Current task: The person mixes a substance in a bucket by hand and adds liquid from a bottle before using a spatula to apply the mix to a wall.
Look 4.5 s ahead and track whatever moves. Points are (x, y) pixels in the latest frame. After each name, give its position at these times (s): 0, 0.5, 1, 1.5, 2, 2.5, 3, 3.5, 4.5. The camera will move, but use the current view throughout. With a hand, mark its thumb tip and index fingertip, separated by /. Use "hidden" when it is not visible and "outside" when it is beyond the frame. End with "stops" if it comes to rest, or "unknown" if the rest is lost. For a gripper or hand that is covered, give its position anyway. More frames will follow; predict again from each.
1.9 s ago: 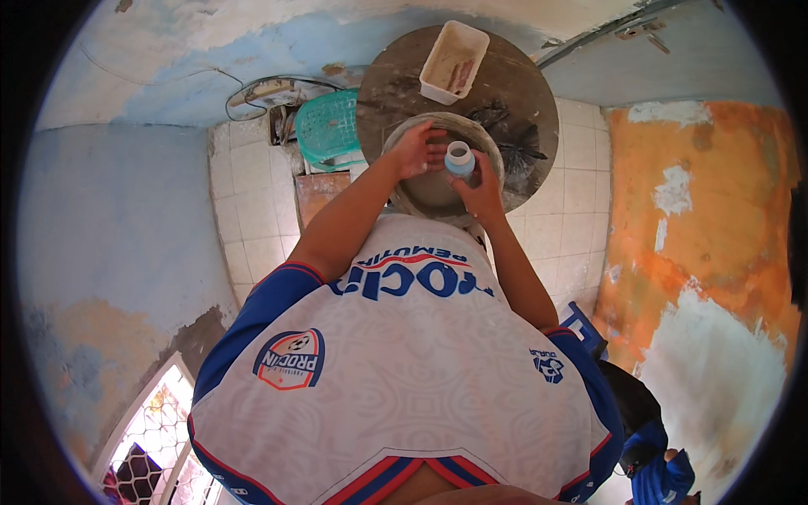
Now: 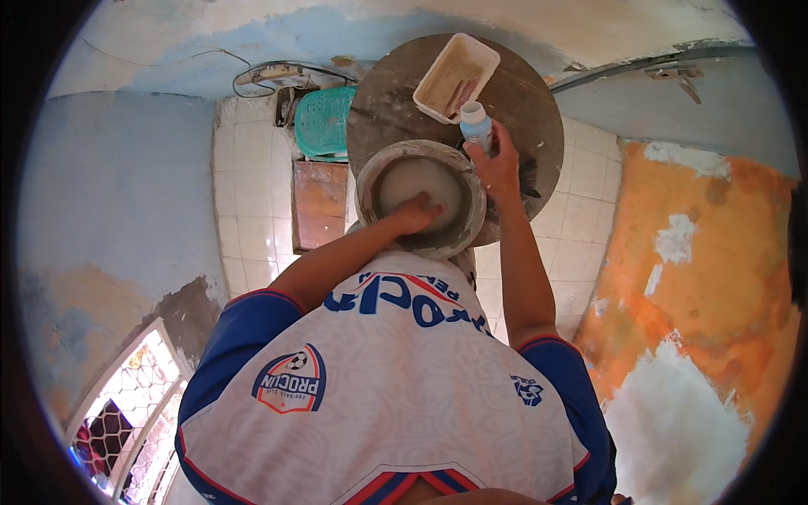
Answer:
small light-blue plastic bottle: (476, 129) (476, 121) (477, 113) (481, 105) (482, 134) (446, 208) (432, 189) (412, 201) (412, 201)
white rectangular plastic tub: (456, 77) (456, 77) (456, 77) (456, 77) (456, 77) (456, 77) (456, 77) (457, 77) (419, 139)
red plastic putty spatula: (461, 96) (461, 96) (461, 96) (461, 96) (461, 96) (461, 96) (461, 96) (461, 96) (448, 142)
left hand: (446, 206)/(429, 199) (439, 185)/(427, 169) (432, 189)/(420, 171) (435, 191)/(425, 173) (429, 196)/(422, 177) (415, 200)/(419, 182) (407, 199)/(414, 180) (401, 197)/(403, 179) (331, 187)/(344, 164)
right hand: (469, 145)/(486, 122) (470, 136)/(487, 116) (471, 129)/(489, 107) (475, 119)/(493, 97) (468, 151)/(480, 121) (442, 224)/(453, 198) (437, 216)/(453, 205) (466, 118)/(467, 126) (483, 200)/(486, 197)

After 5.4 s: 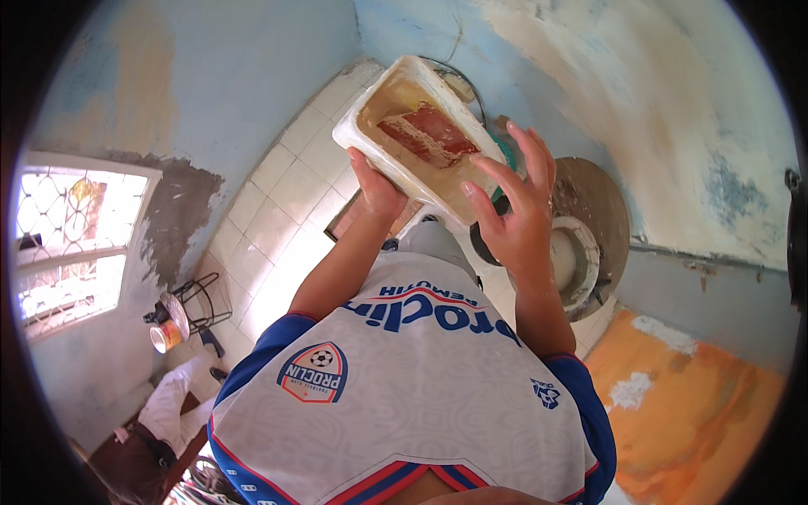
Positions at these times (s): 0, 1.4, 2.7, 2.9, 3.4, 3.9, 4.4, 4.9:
white rectangular plastic tub: (419, 139) (316, 15) (310, 6) (313, 11) (297, 21) (297, 21) (292, 13) (267, 31)
red plastic putty spatula: (428, 134) outside outside outside outside outside outside outside
left hand: (345, 148)/(379, 118) (266, 17)/outside (258, 16)/outside (262, 18)/outside (263, 9)/outside (255, 14)/outside (263, 3)/outside (246, 8)/outside
right hand: (473, 187)/(480, 162) outside outside outside outside outside outside outside

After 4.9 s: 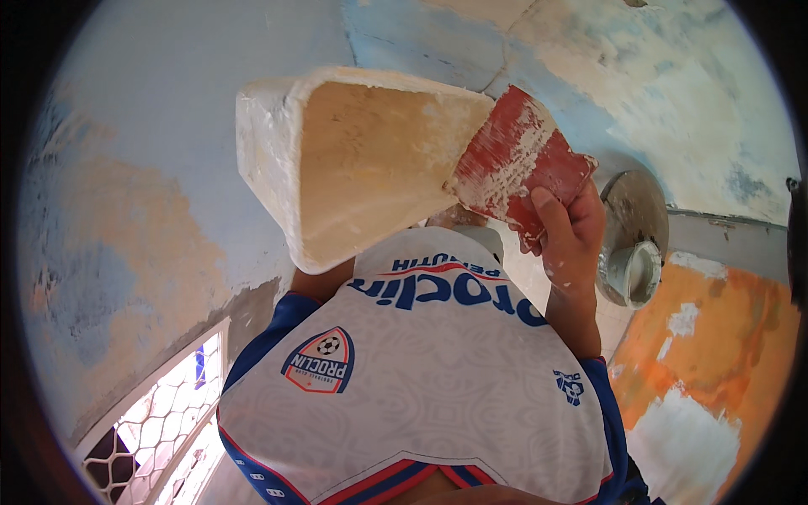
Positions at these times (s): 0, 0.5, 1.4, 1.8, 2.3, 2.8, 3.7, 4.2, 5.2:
white rectangular plastic tub: (360, 162) (357, 140) hidden hidden hidden hidden (424, 23) (418, 37) (466, 58)
red plastic putty spatula: (519, 162) (516, 160) (508, 131) (531, 48) outside (412, 2) outside outside (586, 5)
left hand: (303, 130)/(345, 91) (289, 120)/(330, 79) unknown
right hand: (540, 189)/(538, 167) (540, 183)/(536, 164) (527, 136)/(524, 121) (547, 55)/(544, 41) (531, 21)/(526, 12) (428, 17)/(423, 2) (415, 4)/outside (407, 11)/outside (576, 43)/(585, 36)

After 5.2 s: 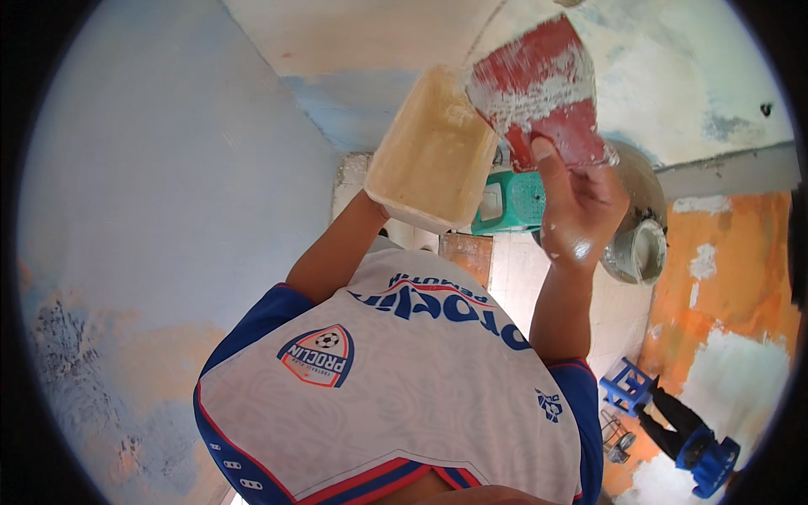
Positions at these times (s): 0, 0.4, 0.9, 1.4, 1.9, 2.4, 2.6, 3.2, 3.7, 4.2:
white rectangular plastic tub: (433, 149) (496, 190) (501, 200) hidden hidden hidden hidden (498, 200) (494, 196) (475, 173)
red plastic putty spatula: (540, 96) (613, 136) (579, 126) (572, 125) (575, 123) (553, 113) (539, 119) (534, 121) (546, 138) (517, 124)
left hand: (414, 118)/(458, 119) (461, 146)/(506, 153) (462, 162)/(507, 171) unknown
right hand: (538, 149)/(545, 136) (632, 164)/(637, 144) (601, 149)/(598, 133) (592, 146)/(593, 129) (596, 142)/(597, 124) (577, 130)/(570, 112) (565, 132)/(558, 114) (564, 133)/(558, 113) (577, 152)/(571, 133) (545, 130)/(537, 122)

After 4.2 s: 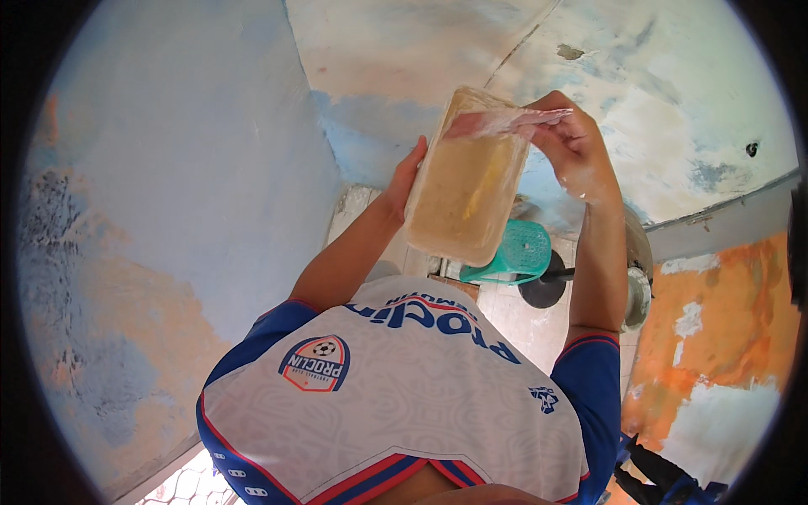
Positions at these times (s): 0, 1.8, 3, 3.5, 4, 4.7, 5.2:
white rectangular plastic tub: (467, 179) (384, 115) (391, 120) (351, 116) (355, 124) (357, 127) (342, 121)
red plastic putty spatula: (502, 122) (367, 42) (422, 63) (343, 86) (347, 95) (352, 99) (344, 98)
left hand: (423, 131)/(475, 137) (366, 81)/(411, 87) (337, 104)/(376, 100) (296, 115)/(337, 93) (298, 120)/(338, 99) (297, 123)/(334, 105) (283, 122)/(324, 98)
right hand: (525, 130)/(519, 121) (394, 41)/(380, 32) (424, 87)/(437, 76) (354, 115)/(356, 112) (354, 119)/(357, 117) (361, 123)/(361, 110) (353, 121)/(354, 109)

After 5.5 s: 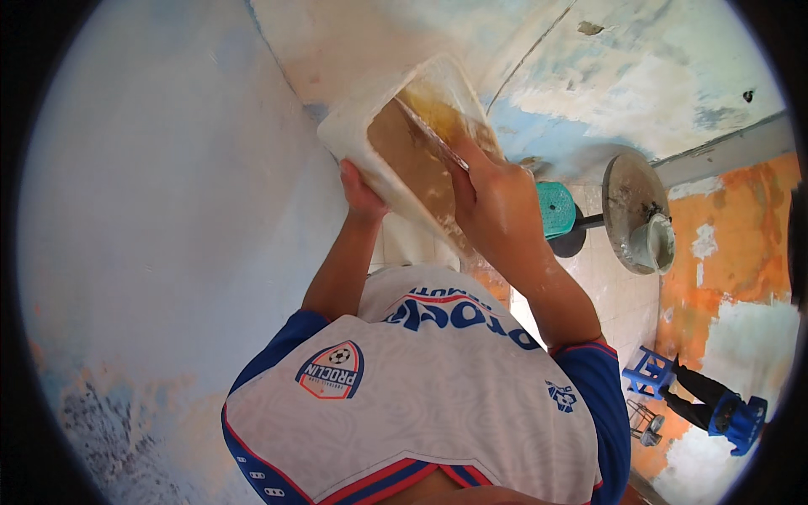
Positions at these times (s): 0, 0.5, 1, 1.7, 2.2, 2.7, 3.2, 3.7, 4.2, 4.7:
white rectangular plastic tub: (412, 149) (421, 151) (413, 139) (416, 155) (420, 153) (454, 164) (504, 170) (525, 177) (535, 156) (533, 154)
red plastic putty spatula: (432, 134) (442, 134) (447, 129) (451, 137) (446, 144) (487, 154) (547, 163) (570, 173) (573, 160) (578, 152)
left hand: (336, 162)/(366, 117) (347, 154)/(384, 116) (345, 150)/(377, 116) (347, 158)/(380, 120) (351, 158)/(384, 123) (379, 162)/(420, 127) (444, 169)/(473, 132) (477, 185)/(497, 144) (482, 150)/(508, 121) (489, 158)/(506, 122)
right hand: (457, 166)/(456, 153) (461, 167)/(463, 161) (462, 160)/(459, 140) (473, 166)/(470, 151) (470, 177)/(469, 162) (503, 187)/(500, 165) (561, 197)/(558, 179) (579, 204)/(582, 181) (586, 183)/(584, 165) (590, 180)/(587, 164)

